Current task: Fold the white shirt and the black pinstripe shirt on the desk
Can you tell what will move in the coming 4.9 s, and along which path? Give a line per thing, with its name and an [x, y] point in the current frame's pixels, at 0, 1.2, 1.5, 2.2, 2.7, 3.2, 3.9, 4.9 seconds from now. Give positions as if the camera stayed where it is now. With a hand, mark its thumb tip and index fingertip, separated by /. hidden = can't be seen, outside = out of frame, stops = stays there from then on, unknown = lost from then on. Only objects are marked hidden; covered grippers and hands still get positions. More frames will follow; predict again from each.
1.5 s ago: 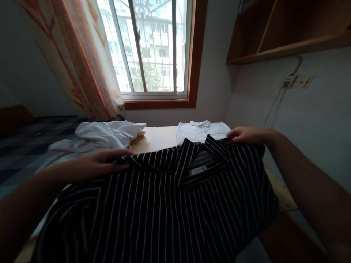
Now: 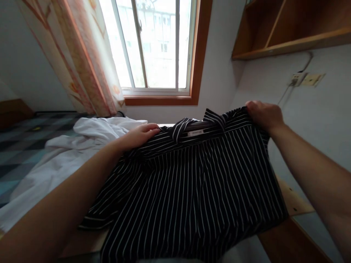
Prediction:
black pinstripe shirt: [189, 190] [184, 199] [182, 207] [181, 206] [182, 201] stops
left hand: [161, 130]/[163, 134] [159, 143]/[161, 141] [158, 151]/[163, 149] [163, 151]/[162, 150] [161, 141]/[160, 142] [169, 145]/[169, 142] [169, 139]/[168, 140] [181, 153]/[179, 146]
right hand: [248, 108]/[247, 107] [209, 138]/[205, 136] [204, 151]/[199, 147] [199, 144]/[202, 149] [202, 139]/[203, 143] [197, 149]/[193, 148] [197, 142]/[199, 145] [194, 149]/[193, 146]

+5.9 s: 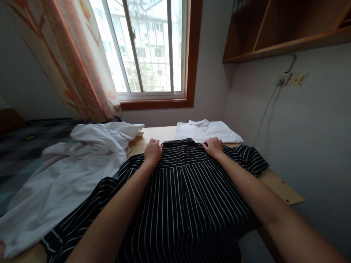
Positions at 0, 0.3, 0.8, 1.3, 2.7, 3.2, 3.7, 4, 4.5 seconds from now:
black pinstripe shirt: [181, 205] [179, 204] [179, 194] [182, 191] [178, 193] stops
left hand: [163, 145]/[160, 144] [162, 149]/[160, 151] [160, 130]/[161, 130] [168, 144]/[166, 137] [106, 186]/[101, 193] unknown
right hand: [201, 143]/[204, 144] [197, 145]/[199, 145] [202, 127]/[200, 125] [193, 141]/[191, 135] [179, 162]/[180, 154] [180, 163]/[181, 154] [184, 155]/[183, 149] [190, 150]/[189, 156] [192, 160]/[193, 162]

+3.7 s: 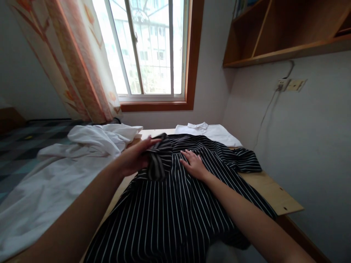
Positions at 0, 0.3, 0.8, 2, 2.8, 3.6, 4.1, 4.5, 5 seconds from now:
black pinstripe shirt: [175, 197] [175, 197] [176, 198] [177, 196] [180, 196] [183, 196] [182, 195] [182, 196] [180, 191]
left hand: [157, 148]/[160, 147] [170, 179]/[174, 173] [134, 187]/[146, 170] [162, 158]/[154, 152] [172, 156]/[164, 150] [177, 158]/[174, 150] [178, 159]/[175, 151] unknown
right hand: [181, 159]/[181, 152] [188, 153]/[187, 160] [189, 164]/[191, 166] [193, 165]/[196, 169] [189, 160]/[192, 159] [190, 148]/[190, 144] [190, 146]/[189, 146] [186, 136]/[189, 142] [184, 133]/[185, 134]

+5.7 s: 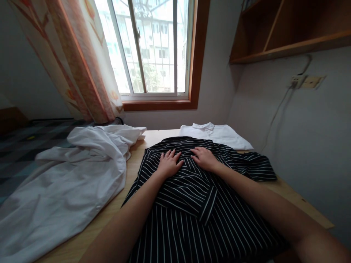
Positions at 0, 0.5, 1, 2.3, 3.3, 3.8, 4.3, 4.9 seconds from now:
black pinstripe shirt: [192, 199] [192, 202] [190, 201] [187, 207] [184, 205] [186, 201] [185, 202] [185, 185]
left hand: [184, 161]/[180, 152] [182, 160]/[181, 151] [183, 158]/[183, 152] [180, 178]/[181, 166] [163, 168]/[160, 161] [150, 153]/[147, 155] [155, 148]/[152, 148] [148, 121]/[148, 117]
right hand: [192, 155]/[191, 150] [210, 152]/[208, 147] [260, 152]/[260, 153] [198, 180]/[201, 176] [209, 149]/[214, 150] [210, 142]/[212, 148] [208, 142]/[210, 140] [205, 113]/[204, 113]

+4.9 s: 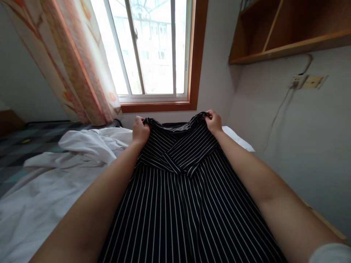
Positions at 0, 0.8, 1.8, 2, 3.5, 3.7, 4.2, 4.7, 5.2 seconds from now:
black pinstripe shirt: [184, 191] [183, 195] [186, 211] [186, 212] [193, 211] [193, 210] [192, 207] [191, 204] [192, 203]
left hand: [145, 124]/[145, 120] [162, 154]/[161, 145] [123, 212]/[116, 214] [119, 240]/[121, 223] unknown
right hand: [205, 115]/[203, 115] [188, 153]/[185, 149] [167, 196]/[164, 181] [163, 200]/[160, 186] [164, 199]/[161, 186] [164, 199]/[160, 186] [160, 217]/[147, 212] outside outside

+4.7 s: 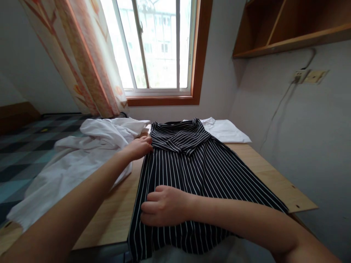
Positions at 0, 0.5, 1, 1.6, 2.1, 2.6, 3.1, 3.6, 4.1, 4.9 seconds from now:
left hand: [150, 151]/[152, 153] [156, 152]/[156, 152] [156, 153]/[157, 149] [158, 156]/[158, 153] stops
right hand: [143, 218]/[152, 217] [152, 233]/[158, 225] [149, 257]/[156, 245] [147, 244]/[145, 223] [170, 208]/[162, 183] [226, 147]/[229, 150] [216, 150]/[214, 148] [222, 163]/[221, 162] [228, 182]/[237, 183] [213, 170]/[221, 177]

